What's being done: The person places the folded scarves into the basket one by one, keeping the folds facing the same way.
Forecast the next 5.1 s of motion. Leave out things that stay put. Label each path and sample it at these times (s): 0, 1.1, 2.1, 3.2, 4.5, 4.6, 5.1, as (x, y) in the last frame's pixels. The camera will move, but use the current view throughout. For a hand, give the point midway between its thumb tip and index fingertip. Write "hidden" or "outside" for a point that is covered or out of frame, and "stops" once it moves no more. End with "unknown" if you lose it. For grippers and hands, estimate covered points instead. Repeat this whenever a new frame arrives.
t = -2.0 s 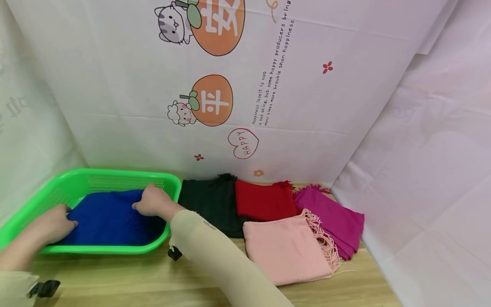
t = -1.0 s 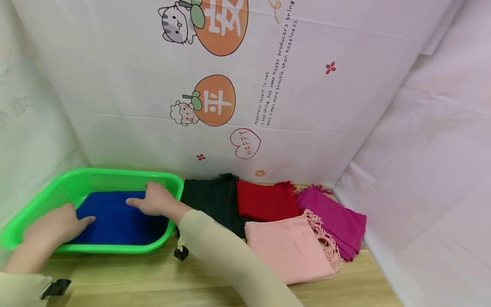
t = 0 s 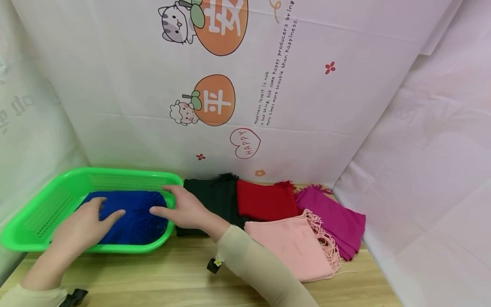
left hand: (119, 205) (152, 209) (181, 214) (202, 219) (242, 224) (244, 225) (254, 236)
right hand: (162, 198) (203, 204) (239, 207) (271, 207) (294, 212) (295, 213) (299, 215)

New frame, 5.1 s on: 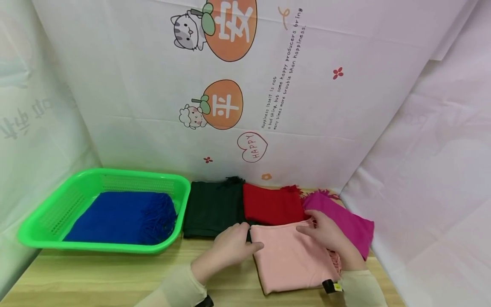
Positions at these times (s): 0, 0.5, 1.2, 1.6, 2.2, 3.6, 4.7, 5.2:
left hand: (260, 239) (266, 251) (265, 258) (266, 258) (266, 254) (257, 254) (264, 260) (267, 262)
right hand: (305, 219) (305, 223) (305, 222) (305, 224) (303, 224) (298, 235) (300, 241) (300, 241)

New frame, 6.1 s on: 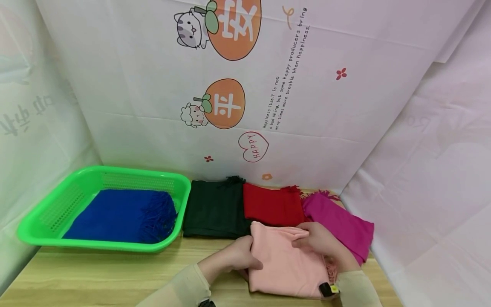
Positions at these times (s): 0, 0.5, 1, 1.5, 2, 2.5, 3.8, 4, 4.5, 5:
light pink fringed scarf: (288, 259) (287, 260) (285, 259) (282, 258) (280, 257) (277, 257) (265, 255) (262, 254) (254, 249) (247, 241)
left hand: (266, 259) (265, 258) (261, 255) (257, 252) (256, 253) (253, 251) (240, 248) (237, 247) (229, 243) (222, 235)
right hand: (296, 239) (296, 238) (296, 236) (295, 235) (294, 235) (293, 234) (283, 234) (280, 234) (273, 229) (267, 222)

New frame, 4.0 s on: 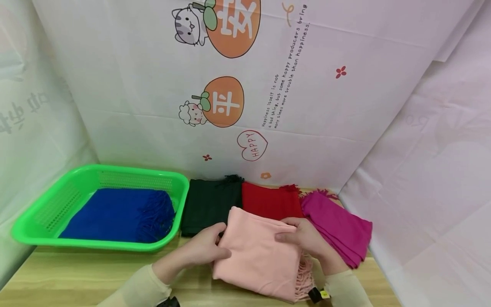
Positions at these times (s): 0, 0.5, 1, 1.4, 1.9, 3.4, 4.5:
light pink fringed scarf: (261, 253) (253, 248) (245, 240) (238, 234) (227, 227) (187, 215) (158, 211)
left hand: (236, 247) (227, 242) (220, 235) (214, 227) (204, 219) (160, 204) (130, 200)
right hand: (279, 233) (272, 229) (266, 221) (260, 216) (251, 210) (214, 196) (187, 189)

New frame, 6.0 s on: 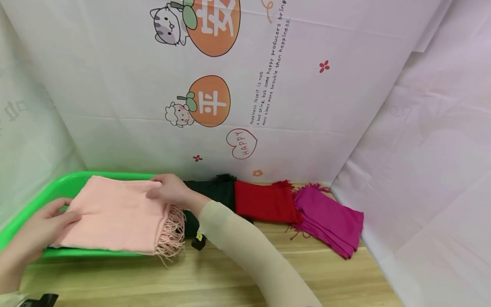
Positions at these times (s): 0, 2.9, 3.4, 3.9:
light pink fringed scarf: (119, 216) (111, 222) (112, 221) (106, 221)
right hand: (150, 190) (150, 206) (151, 211) (150, 205)

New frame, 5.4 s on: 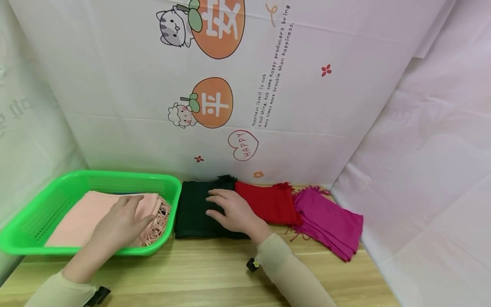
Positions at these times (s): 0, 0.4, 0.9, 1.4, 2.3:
left hand: (153, 207) (164, 207) (177, 208) (191, 210) (220, 219)
right hand: (212, 207) (225, 206) (241, 205) (256, 204) (281, 202)

